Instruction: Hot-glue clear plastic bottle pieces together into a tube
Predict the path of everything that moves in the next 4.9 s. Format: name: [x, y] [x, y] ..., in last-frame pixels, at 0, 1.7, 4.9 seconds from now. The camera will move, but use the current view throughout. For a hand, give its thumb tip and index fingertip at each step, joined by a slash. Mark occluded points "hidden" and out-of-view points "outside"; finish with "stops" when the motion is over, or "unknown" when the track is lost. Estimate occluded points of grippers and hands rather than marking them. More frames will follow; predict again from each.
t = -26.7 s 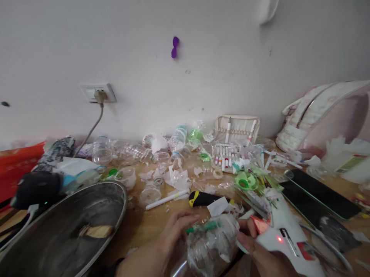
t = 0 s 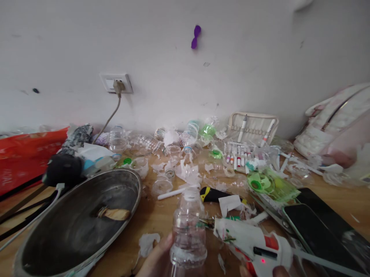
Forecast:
clear plastic bottle tube: [189, 239] [179, 231] [177, 230]
black phone with green edge: [321, 239] hidden [314, 251]
left hand: [176, 230]/[191, 228] [169, 222]/[187, 215] [169, 218]/[183, 212]

